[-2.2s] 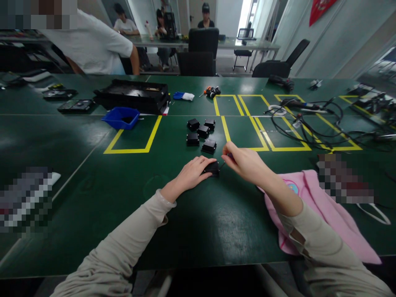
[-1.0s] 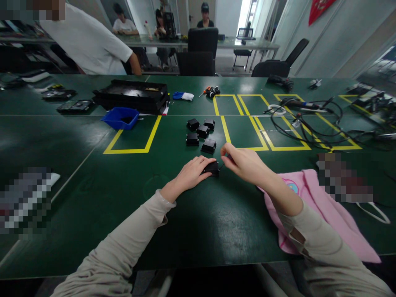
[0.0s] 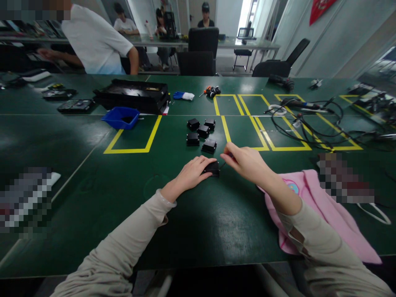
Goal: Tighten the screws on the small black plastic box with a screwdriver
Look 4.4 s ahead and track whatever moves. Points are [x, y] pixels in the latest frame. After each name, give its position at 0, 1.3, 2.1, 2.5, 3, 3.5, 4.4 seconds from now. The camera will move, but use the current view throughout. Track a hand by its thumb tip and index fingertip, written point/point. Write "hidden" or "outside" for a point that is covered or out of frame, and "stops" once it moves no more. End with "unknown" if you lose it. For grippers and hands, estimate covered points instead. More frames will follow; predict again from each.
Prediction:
left hand: [212, 174]/[216, 161] [212, 174]/[216, 161] [212, 174]/[216, 161] [212, 174]/[216, 161] [212, 173]/[217, 161] [212, 173]/[217, 160] [220, 169]/[220, 166]

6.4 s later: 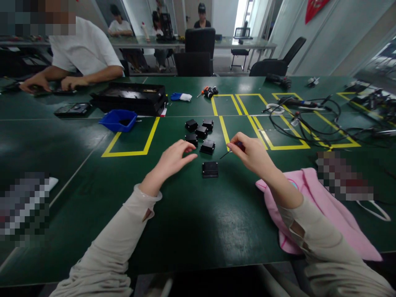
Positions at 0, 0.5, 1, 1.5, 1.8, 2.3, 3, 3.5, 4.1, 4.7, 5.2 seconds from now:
small thin screwdriver: [233, 149] [229, 152] stops
left hand: [195, 157]/[194, 150] [216, 177]/[216, 165] stops
right hand: [227, 146]/[232, 148] [224, 149]/[226, 152] [222, 150]/[225, 153] [221, 151]/[225, 154] [220, 154]/[223, 156] [222, 149]/[227, 151] [221, 152]/[224, 151] [222, 152]/[222, 152] [223, 150]/[225, 150] [222, 151]/[223, 150] [222, 151]/[221, 150]

